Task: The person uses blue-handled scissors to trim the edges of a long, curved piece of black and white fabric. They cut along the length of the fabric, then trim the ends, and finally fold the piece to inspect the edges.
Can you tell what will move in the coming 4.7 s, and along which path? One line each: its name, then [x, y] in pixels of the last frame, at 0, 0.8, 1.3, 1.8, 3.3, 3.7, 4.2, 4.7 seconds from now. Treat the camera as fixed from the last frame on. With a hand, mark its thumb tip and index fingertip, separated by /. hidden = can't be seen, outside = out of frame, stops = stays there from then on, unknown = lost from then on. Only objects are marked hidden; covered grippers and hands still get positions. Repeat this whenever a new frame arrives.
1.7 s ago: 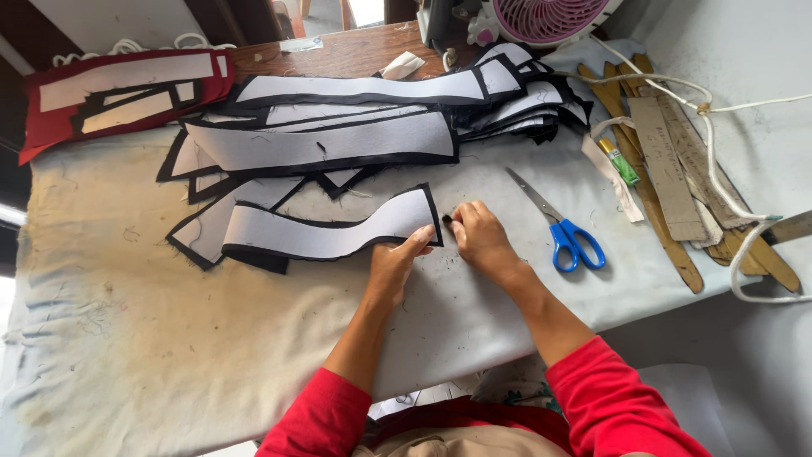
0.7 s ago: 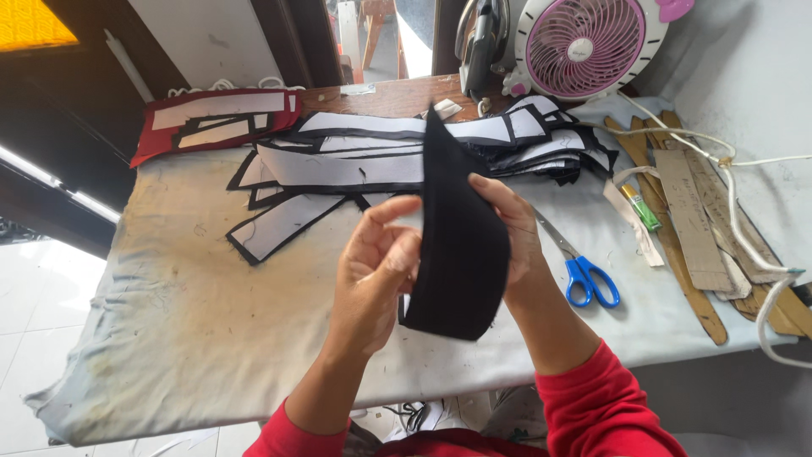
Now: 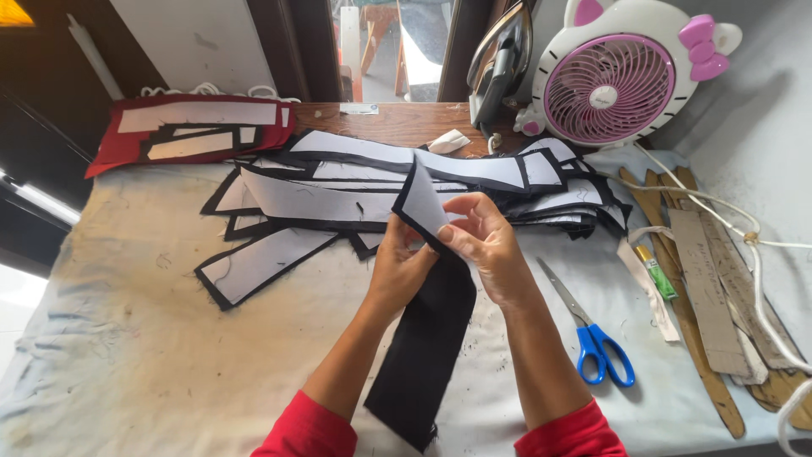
long black and white fabric strip: [438, 286] [445, 288] [426, 305] [433, 305] [416, 338] [413, 337] [423, 345] [452, 319]
left hand: [442, 236]/[420, 191] [367, 209]/[373, 217] [423, 222]/[424, 233] [410, 231]/[418, 233] [435, 258]/[435, 249] [419, 254]/[425, 250] [414, 269]/[416, 268] [409, 271]/[411, 262]
right hand: [444, 226]/[451, 207] [463, 293]/[450, 287] [423, 246]/[432, 226] [446, 237]/[447, 229] [439, 231]/[441, 217] [432, 231]/[433, 227] [416, 263]/[407, 263] [429, 243]/[429, 252]

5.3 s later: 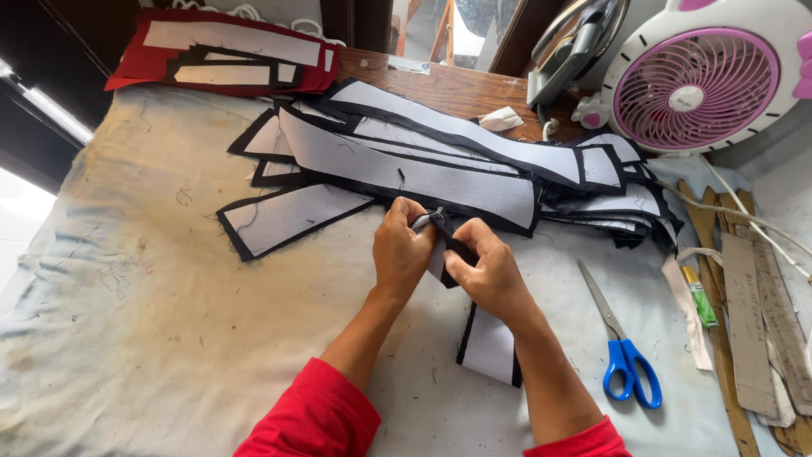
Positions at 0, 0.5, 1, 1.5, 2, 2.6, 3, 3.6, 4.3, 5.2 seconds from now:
long black and white fabric strip: [480, 324] [490, 311] [490, 318] [486, 312] [479, 319] [459, 323] [445, 278] [448, 333] [424, 360] [426, 372]
left hand: [436, 229]/[426, 224] [454, 242]/[445, 236] [475, 261]/[462, 263] [455, 249]/[457, 234] [448, 242]/[459, 213] [467, 239]/[466, 220] [443, 230]/[435, 230] [448, 240]/[464, 210] [475, 258]/[468, 249] [471, 255]/[463, 253]
right hand: [448, 257]/[453, 250] [469, 245]/[465, 225] [484, 243]/[496, 236] [463, 250]/[464, 241] [452, 254]/[454, 254] [442, 260]/[446, 268] [420, 280]/[424, 290] [494, 236]/[496, 233] [506, 227]/[501, 226] [524, 226]/[522, 234]

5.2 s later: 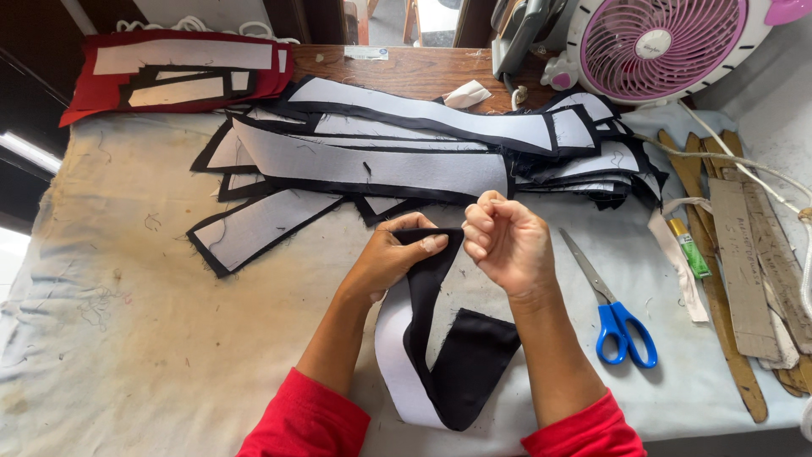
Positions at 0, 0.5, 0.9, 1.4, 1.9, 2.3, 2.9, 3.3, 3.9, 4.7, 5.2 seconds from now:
long black and white fabric strip: [412, 362] [422, 362] [426, 358] [409, 327] [446, 224] [451, 216] [383, 217] [389, 199] [396, 215] [391, 208] [366, 202]
left hand: [444, 239]/[436, 238] [445, 244]/[437, 243] [440, 235]/[434, 230] [359, 181]/[354, 187] [329, 185]/[329, 181] [378, 192]/[372, 186] [328, 181]/[334, 166] [406, 196]/[406, 187] [380, 219]/[389, 172] [493, 265]/[495, 241] [459, 228]/[449, 200]
right hand: [494, 202]/[492, 211] [504, 200]/[507, 206] [500, 198]/[497, 198] [402, 298]/[396, 276] [456, 239]/[465, 235] [465, 236]/[471, 228] [458, 271]/[458, 255] [448, 263]/[459, 260] [461, 230]/[468, 227] [459, 209]/[456, 208] [450, 215]/[448, 219]

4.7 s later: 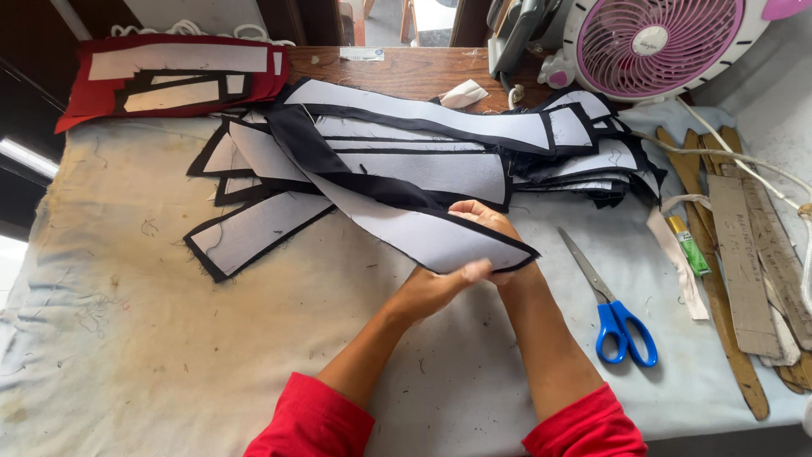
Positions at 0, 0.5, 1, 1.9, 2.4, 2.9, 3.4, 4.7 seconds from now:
long black and white fabric strip: [387, 209] [362, 205] [365, 201] [373, 204] [389, 204] [392, 197] [437, 354] [363, 300]
left hand: [490, 267]/[491, 242] [455, 229]/[445, 201] [456, 226]/[449, 202] [448, 234]/[458, 218] [454, 229]/[444, 233] [436, 220]/[429, 212] [481, 298]/[462, 288] [418, 228]/[418, 223]
right hand: [456, 210]/[453, 208] [446, 216]/[444, 220] [471, 200]/[480, 198] [468, 202]/[457, 211] [459, 221]/[463, 221] [483, 238]/[472, 226] [492, 222]/[489, 228] [418, 257]/[425, 247]

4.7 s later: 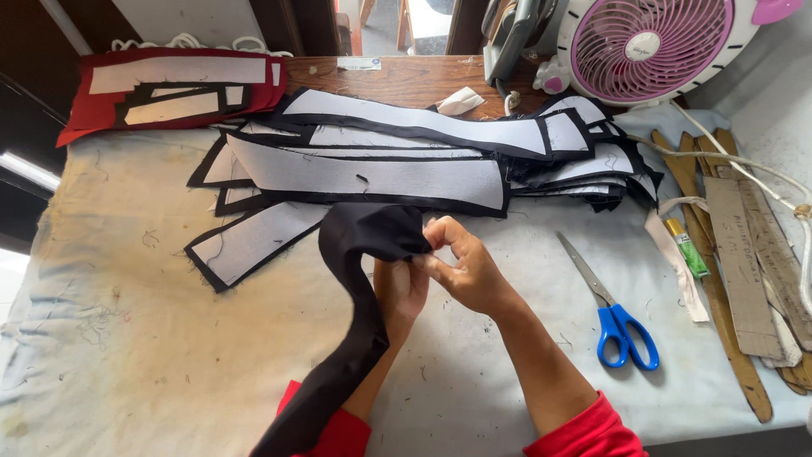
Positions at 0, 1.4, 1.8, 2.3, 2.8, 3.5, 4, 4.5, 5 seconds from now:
long black and white fabric strip: [362, 305] [414, 326] [401, 331] [408, 326] [417, 333] [417, 327] [417, 338] [396, 335] [412, 339]
left hand: [416, 232]/[415, 227] [408, 224]/[396, 216] [364, 200]/[358, 215] [371, 211]/[360, 206] [389, 222]/[384, 201] [404, 225]/[413, 205] [424, 224]/[418, 224] [431, 243]/[426, 233] [438, 237]/[438, 229]
right hand: [415, 261]/[422, 251] [423, 254]/[426, 246] [394, 271]/[390, 256] [406, 258]/[400, 268] [396, 279]/[407, 288] [420, 239]/[428, 242] [430, 234]/[431, 219] [451, 227]/[439, 216] [483, 209]/[477, 220]

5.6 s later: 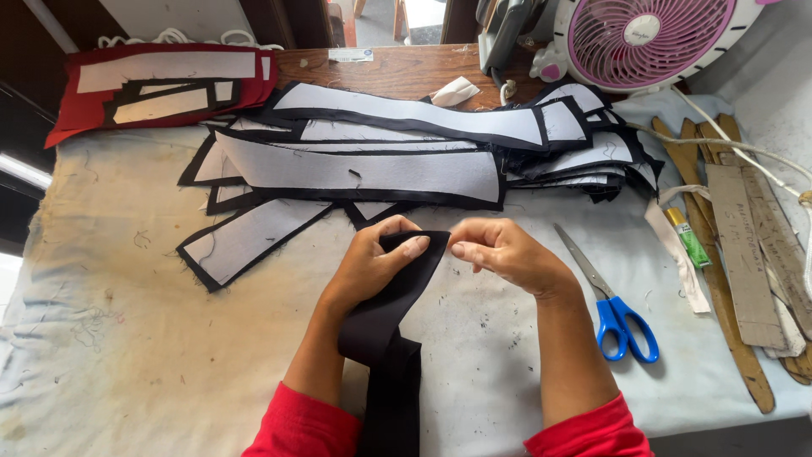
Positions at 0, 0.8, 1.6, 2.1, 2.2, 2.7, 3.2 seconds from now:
long black and white fabric strip: [384, 333] [385, 333] [382, 335] [383, 336] [388, 339] [423, 327] [357, 283]
left hand: [424, 241]/[425, 237] [423, 240]/[424, 235] [420, 240]/[421, 235] [421, 238]/[422, 234] [429, 244]/[429, 238] [423, 221]/[419, 215] [220, 194]/[225, 200]
right hand: [458, 246]/[441, 229] [464, 222]/[463, 234] [485, 198]/[474, 190] [484, 204]/[478, 213] [482, 202]/[478, 212] [448, 209]/[443, 201] [401, 332]/[376, 305]

